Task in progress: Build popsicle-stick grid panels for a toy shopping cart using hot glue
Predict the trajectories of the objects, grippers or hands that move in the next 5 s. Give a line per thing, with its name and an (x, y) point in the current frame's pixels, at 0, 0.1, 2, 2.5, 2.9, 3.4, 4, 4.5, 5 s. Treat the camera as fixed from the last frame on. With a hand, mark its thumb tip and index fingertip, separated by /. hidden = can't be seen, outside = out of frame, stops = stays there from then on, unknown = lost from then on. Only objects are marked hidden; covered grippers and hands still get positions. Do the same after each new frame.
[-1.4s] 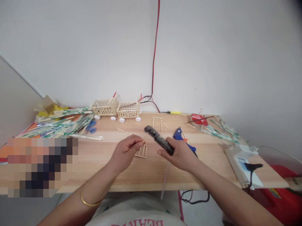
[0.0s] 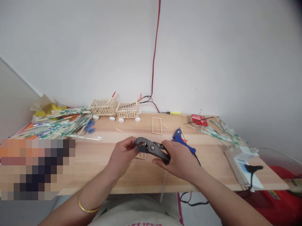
dark metal cutting pliers: (155, 149) (154, 149) (199, 144) (202, 150) stops
short wooden stick: hidden hidden (127, 142) (124, 146) (127, 158) (125, 149) (127, 146) stops
left hand: (144, 148)/(144, 145) (143, 148)/(144, 145) (129, 139)/(128, 135) (126, 142)/(126, 139) (128, 150)/(131, 148) (122, 152)/(125, 153) (124, 155)/(127, 156) stops
right hand: (156, 159)/(162, 150) (156, 159)/(162, 151) (197, 148)/(205, 147) (164, 144)/(162, 141) (128, 158)/(127, 160) (127, 148)/(129, 148) (130, 139)/(127, 140) (129, 144)/(128, 146) (128, 146)/(127, 148)

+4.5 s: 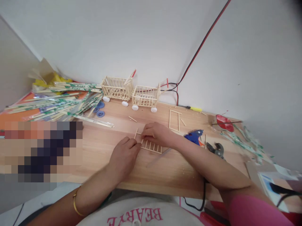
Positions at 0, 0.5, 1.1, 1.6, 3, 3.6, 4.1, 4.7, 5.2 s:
dark metal cutting pliers: (217, 151) (217, 151) (217, 151) (217, 151) (210, 153) (195, 146) (175, 145) (185, 158) (182, 158)
short wooden stick: (143, 140) (142, 141) (149, 145) (166, 158) (163, 152) (198, 158) (192, 162) (181, 164) hidden
left hand: (137, 149)/(140, 150) (137, 148)/(139, 151) (145, 150)/(148, 146) (167, 160)/(166, 163) (168, 157)/(159, 158) (204, 167)/(196, 166) (200, 168)/(195, 165) (184, 163)/(189, 165) (178, 161)/(189, 160)
right hand: (144, 138)/(143, 139) (143, 139)/(141, 141) (161, 141)/(158, 142) (201, 150)/(204, 141) (238, 170)/(232, 166) (232, 155)/(223, 148) (177, 181)/(195, 140) (210, 184)/(202, 159) (208, 182)/(200, 158)

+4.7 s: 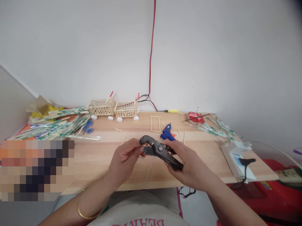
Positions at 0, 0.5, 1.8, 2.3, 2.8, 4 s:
right hand: (171, 163)/(161, 145) (172, 163)/(159, 144) (164, 162)/(160, 145) (162, 159)/(160, 148) (161, 157)/(160, 147) (166, 161)/(165, 150)

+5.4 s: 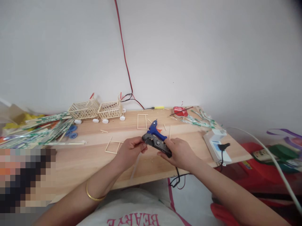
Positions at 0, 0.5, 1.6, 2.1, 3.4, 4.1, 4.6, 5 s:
dark metal cutting pliers: (158, 144) (160, 143) (179, 134) stops
short wooden stick: (143, 142) (149, 140) (112, 143) (118, 166) (112, 149) (112, 148) (112, 148) (110, 146)
left hand: (148, 144)/(148, 150) (151, 142)/(153, 143) (113, 141)/(112, 140) (121, 169)/(121, 159) (109, 155)/(112, 156) (107, 159)/(111, 159) (108, 156)/(111, 157) (109, 147)/(109, 150)
right hand: (160, 153)/(165, 146) (161, 153)/(166, 154) (173, 135)/(175, 125) (121, 169)/(119, 170) (112, 149)/(114, 149) (113, 145)/(111, 146) (117, 138)/(115, 139) (148, 136)/(147, 136)

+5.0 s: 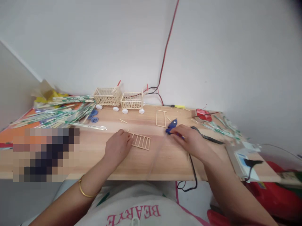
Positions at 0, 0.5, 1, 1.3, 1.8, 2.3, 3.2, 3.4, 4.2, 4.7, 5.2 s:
dark metal cutting pliers: (203, 136) (204, 140) (214, 131) (175, 153) (169, 151) (165, 150) (197, 136) (203, 141) stops
short wooden stick: (131, 136) (138, 130) (153, 139) (158, 147) hidden hidden (151, 137) (154, 136) (130, 142) (137, 166) (130, 161)
left hand: (131, 138)/(129, 140) (138, 132)/(137, 134) (154, 141)/(154, 144) (158, 147)/(161, 150) (156, 147)/(163, 148) (153, 146)/(160, 145) (153, 140)/(155, 139) (155, 139)/(157, 133) (132, 135)/(130, 135) (141, 154)/(140, 158) (132, 149)/(132, 156)
right hand: (173, 134)/(171, 134) (203, 144)/(210, 136) (211, 141)/(208, 135) (181, 167)/(179, 151) (176, 163)/(177, 154) (174, 159)/(178, 153) (197, 142)/(204, 147) (201, 145)/(212, 148) (199, 141)/(205, 131) (141, 168)/(137, 168) (132, 162)/(127, 165)

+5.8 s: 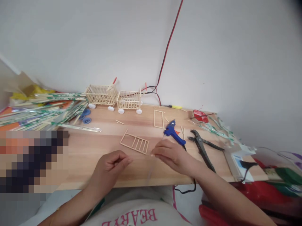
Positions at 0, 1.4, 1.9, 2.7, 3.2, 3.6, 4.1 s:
short wooden stick: (130, 161) (129, 141) stops
left hand: (131, 157)/(128, 166) (125, 151)/(128, 149) (126, 150)/(128, 148) (125, 148)/(128, 146) (124, 150)/(129, 146) (123, 151)/(129, 147) (119, 150)/(124, 143)
right hand: (158, 156)/(151, 155) (133, 133)/(131, 134) (132, 137)/(131, 139) (131, 138)/(129, 140) (133, 136)/(131, 137) (133, 136)/(130, 137) (160, 144)/(156, 144)

